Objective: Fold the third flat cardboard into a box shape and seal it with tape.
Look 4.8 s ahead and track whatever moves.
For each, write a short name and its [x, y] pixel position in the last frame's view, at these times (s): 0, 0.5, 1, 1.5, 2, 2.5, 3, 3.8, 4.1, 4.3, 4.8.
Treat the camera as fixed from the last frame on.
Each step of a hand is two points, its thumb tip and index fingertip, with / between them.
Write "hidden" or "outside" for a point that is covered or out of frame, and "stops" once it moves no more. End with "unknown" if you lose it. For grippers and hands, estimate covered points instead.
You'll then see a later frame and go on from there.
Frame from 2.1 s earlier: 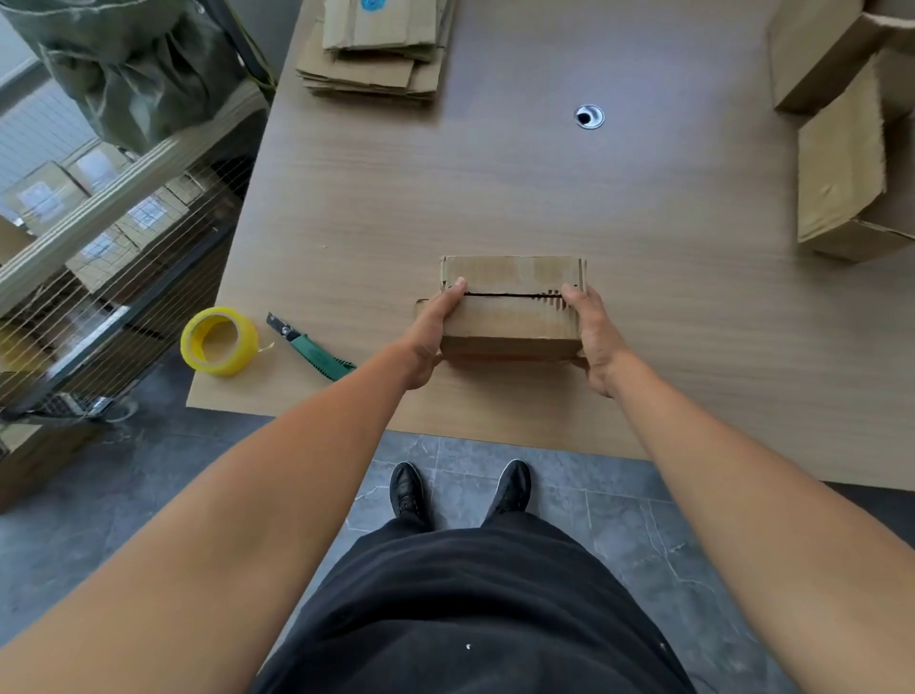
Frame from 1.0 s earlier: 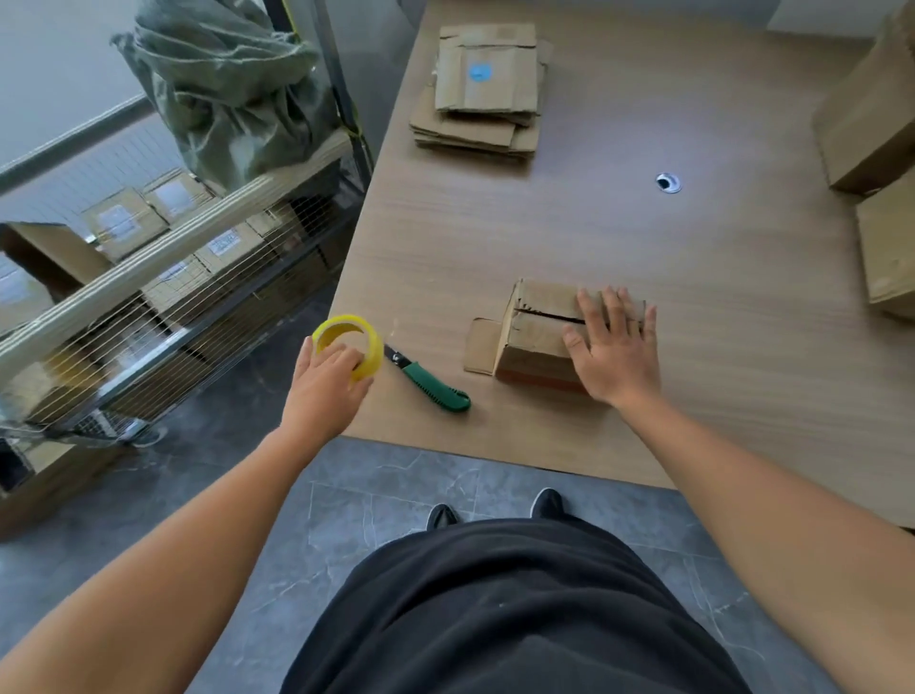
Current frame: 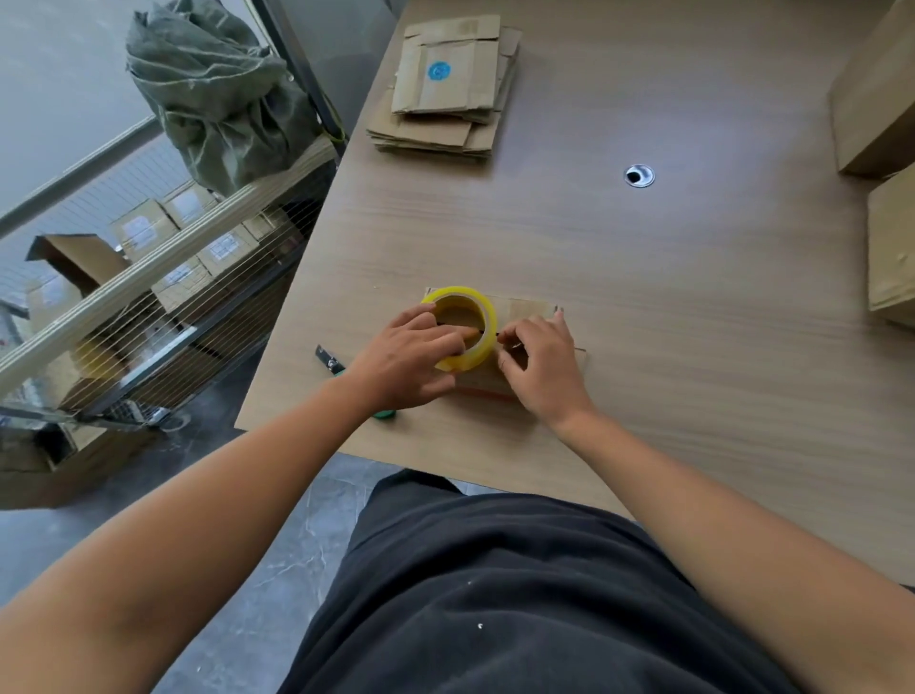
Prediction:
cardboard box with red stripe: [500, 351] [515, 347] [512, 346] [495, 349] [467, 340] [476, 338] [491, 340] [526, 333] [521, 334] [528, 323] [510, 316]
yellow tape roll: [459, 328] [470, 310] [472, 304] [474, 298] [363, 289] [388, 303] [411, 308] [393, 311] [393, 313] [394, 313] [346, 330]
green utility knife: [337, 368] [337, 368] [337, 368] [337, 368] [337, 368] [337, 368] [337, 368] [367, 377] [443, 334] [437, 300] [412, 321]
left hand: [454, 373]/[455, 353] [486, 358]/[471, 323] [491, 343]/[479, 319] [492, 338]/[469, 320] [431, 280]/[415, 280] [426, 303]/[422, 284] [428, 302]/[438, 270] [428, 300]/[452, 270] [429, 301]/[452, 270] [422, 296]/[434, 268] [384, 312]/[380, 318]
right hand: [501, 345]/[505, 343] [555, 343]/[556, 350] [559, 329]/[564, 332] [530, 303]/[521, 288] [526, 306]/[509, 288] [525, 312]/[513, 291] [474, 311]/[495, 270] [369, 405]/[386, 389] [425, 358]/[431, 364] [420, 313]/[456, 308] [407, 332]/[420, 357]

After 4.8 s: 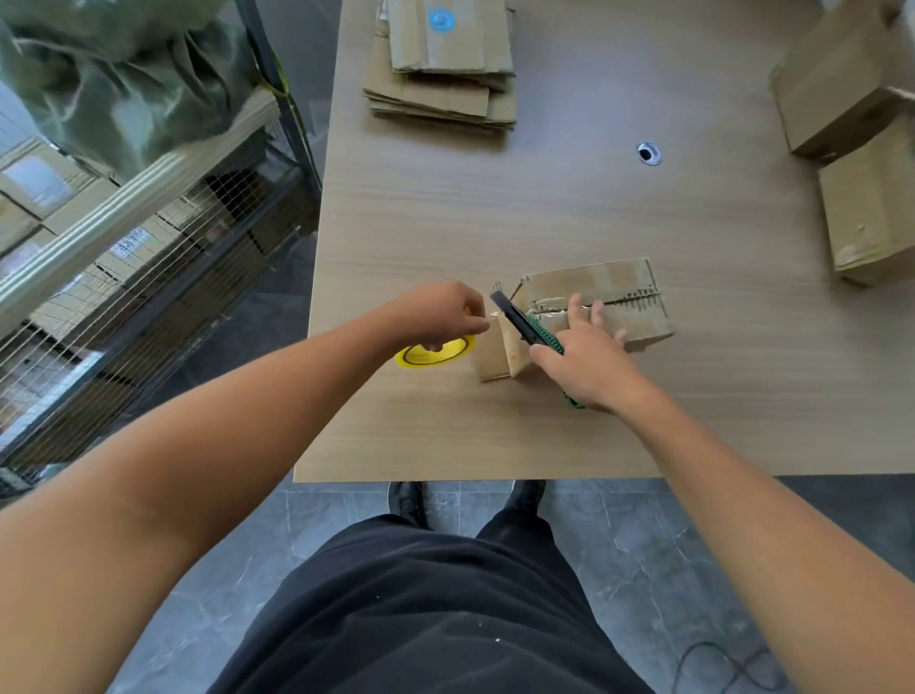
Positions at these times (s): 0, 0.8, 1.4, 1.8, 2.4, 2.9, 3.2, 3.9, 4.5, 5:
cardboard box with red stripe: [586, 308] [572, 300] [534, 321] [536, 314] [536, 314] [536, 314] [536, 314] [516, 312] [531, 321] [531, 321]
yellow tape roll: [435, 348] [471, 381] [519, 466] [623, 438] [485, 287] [443, 261] [432, 275] [400, 295] [417, 304] [608, 434]
green utility knife: [535, 332] [555, 308] [644, 301] [710, 330] [734, 198] [613, 233] [571, 186] [485, 273] [556, 222] [653, 364]
left hand: [486, 323]/[475, 329] [483, 348]/[498, 352] [529, 420]/[552, 420] [659, 381]/[672, 391] [531, 265]/[526, 268] [485, 236]/[481, 245] [473, 244]/[470, 252] [439, 264]/[436, 272] [436, 259]/[447, 267] [619, 400]/[630, 404]
right hand: [534, 345]/[546, 369] [533, 348]/[570, 326] [617, 356]/[630, 350] [676, 392]/[677, 389] [683, 237]/[695, 239] [586, 243]/[587, 264] [569, 200]/[574, 232] [489, 281]/[500, 296] [526, 243]/[541, 267] [640, 407]/[641, 410]

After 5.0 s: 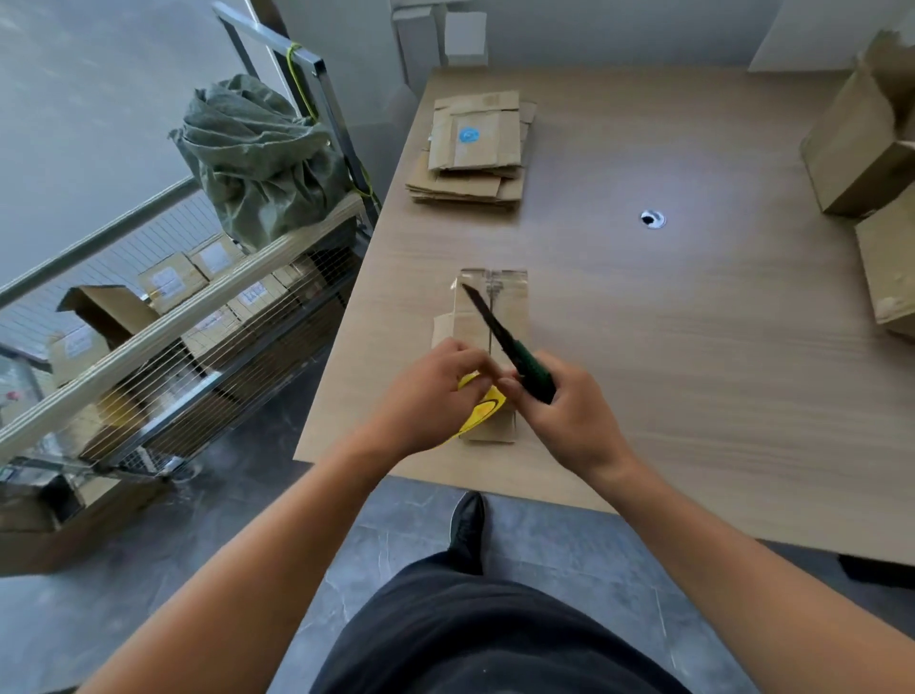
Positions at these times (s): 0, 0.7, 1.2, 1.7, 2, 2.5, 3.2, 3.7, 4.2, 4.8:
yellow tape roll: [479, 405] [368, 398] [395, 380] [404, 391] [383, 397] [375, 400] [310, 394] [319, 404] [327, 409] [327, 409]
green utility knife: [515, 348] [608, 327] [566, 354] [471, 326] [456, 358] [449, 377] [403, 410] [403, 416] [423, 440] [423, 440]
left hand: [489, 377]/[500, 382] [415, 379]/[423, 378] [450, 354]/[432, 364] [453, 361]/[437, 367] [410, 384]/[408, 365] [413, 369]/[405, 380] [346, 409]/[350, 402] [361, 431]/[375, 396] [442, 366]/[440, 349] [463, 354]/[459, 366]
right hand: [499, 380]/[508, 387] [562, 354]/[563, 369] [539, 368]/[541, 382] [467, 343]/[476, 362] [461, 361]/[483, 357] [450, 376]/[477, 398] [393, 416]/[411, 429] [406, 438]/[429, 411] [496, 377]/[521, 349] [505, 359]/[522, 325]

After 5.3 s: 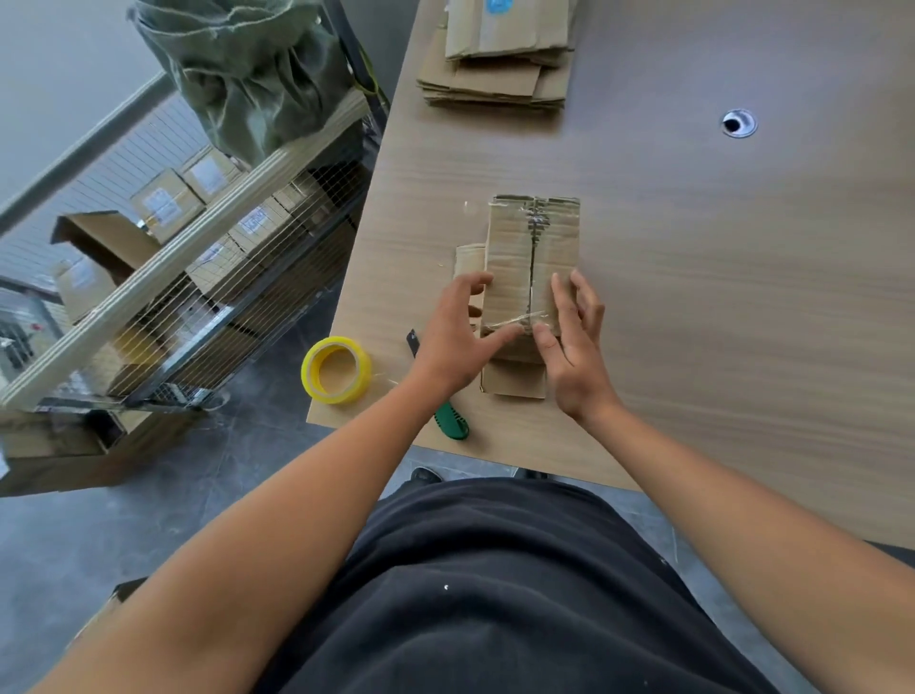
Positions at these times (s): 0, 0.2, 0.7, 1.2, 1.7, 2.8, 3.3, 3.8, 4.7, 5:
cardboard box with red stripe: [529, 276] [522, 278] [528, 270] [524, 261] [528, 265] [583, 235] [617, 297] [599, 377] [825, 363] outside
left hand: [519, 326]/[492, 276] [509, 318]/[485, 275] [480, 277]/[476, 271] [465, 260]/[479, 271] [495, 198]/[496, 172] [553, 138]/[570, 199] [534, 253]/[523, 249] [534, 336]/[500, 298] [744, 345]/[741, 345] outside
right hand: [539, 323]/[555, 277] [535, 324]/[546, 278] [531, 302]/[574, 263] [549, 276]/[571, 252] [549, 215]/[573, 190] [687, 213]/[644, 246] [763, 303]/[743, 296] [663, 416]/[713, 346] [859, 439]/outside outside

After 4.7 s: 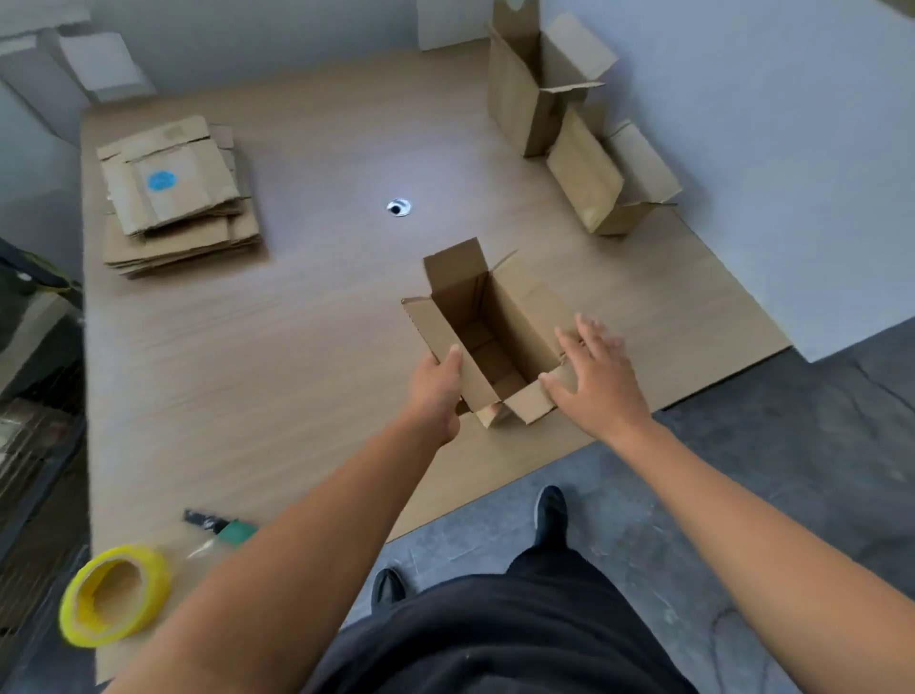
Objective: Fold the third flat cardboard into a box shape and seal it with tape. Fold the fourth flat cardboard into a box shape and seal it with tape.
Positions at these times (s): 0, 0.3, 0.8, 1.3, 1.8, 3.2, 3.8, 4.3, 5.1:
cardboard box with red stripe: [493, 336] [643, 281] [700, 257] hidden hidden [649, 285] stops
cardboard box with blue sticker: [169, 176] [169, 176] [169, 176] [169, 176] [178, 181] [442, 365] [442, 379] [442, 400] [398, 426]
left hand: [454, 349]/[456, 350] [624, 280]/[619, 286] [602, 220]/[580, 224] [171, 190]/[136, 191] [149, 203]/[134, 214] [394, 366]/[381, 358] [393, 358]/[391, 376] [389, 380]/[408, 395] [346, 408]/[343, 428]
right hand: [544, 371]/[560, 327] [715, 302]/[727, 273] [660, 212]/[656, 188] [253, 184]/[260, 167] [205, 183]/[214, 157] [493, 331]/[474, 289] [487, 338]/[466, 318] [474, 361]/[462, 339] [426, 391]/[419, 356]

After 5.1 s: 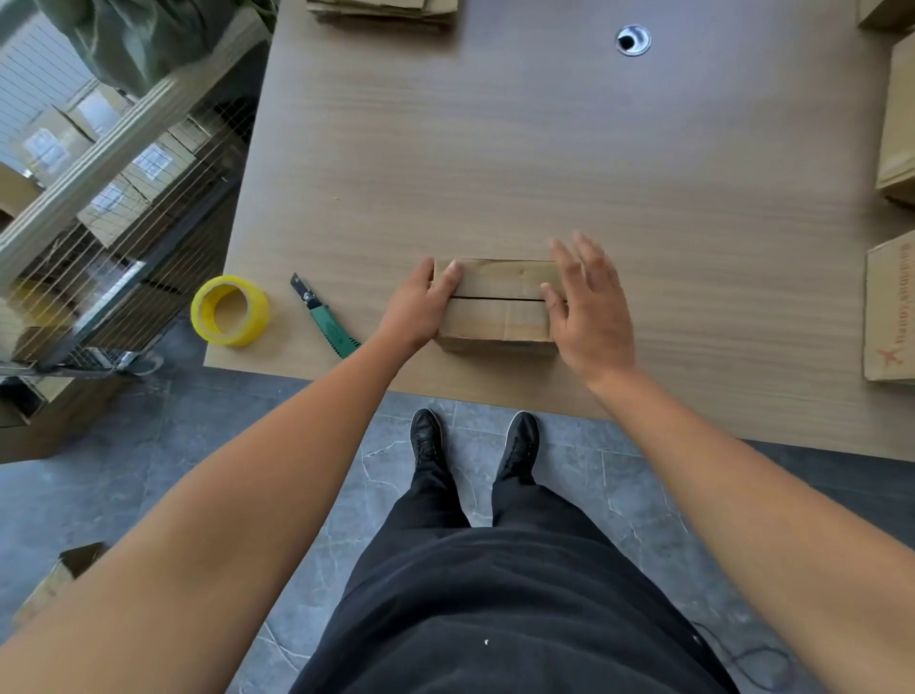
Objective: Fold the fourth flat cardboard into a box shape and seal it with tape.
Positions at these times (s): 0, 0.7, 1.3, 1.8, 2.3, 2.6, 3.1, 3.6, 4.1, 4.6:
yellow tape roll: [230, 310] [217, 307] [414, 255] [432, 263] [434, 265] [435, 266] [428, 267] [414, 267] stops
cardboard box with blue sticker: [497, 303] [435, 291] [456, 301] [474, 311] [476, 311] [481, 314] [462, 316] [462, 306] stops
left hand: [457, 260]/[446, 277] [242, 331]/[234, 326] [421, 301]/[430, 269] [429, 311]/[432, 293] [431, 314]/[429, 298] [434, 313]/[432, 300] [433, 317]/[431, 301] [434, 312]/[428, 296] [432, 313]/[425, 299] [431, 312]/[431, 289]
right hand: [544, 285]/[558, 244] [463, 289]/[486, 236] [479, 303]/[484, 247] [482, 277]/[483, 270] [488, 269]/[490, 268] [475, 269]/[485, 267] [488, 255]/[493, 270] [495, 270]/[482, 247] [500, 281]/[481, 290] [485, 299]/[479, 281]

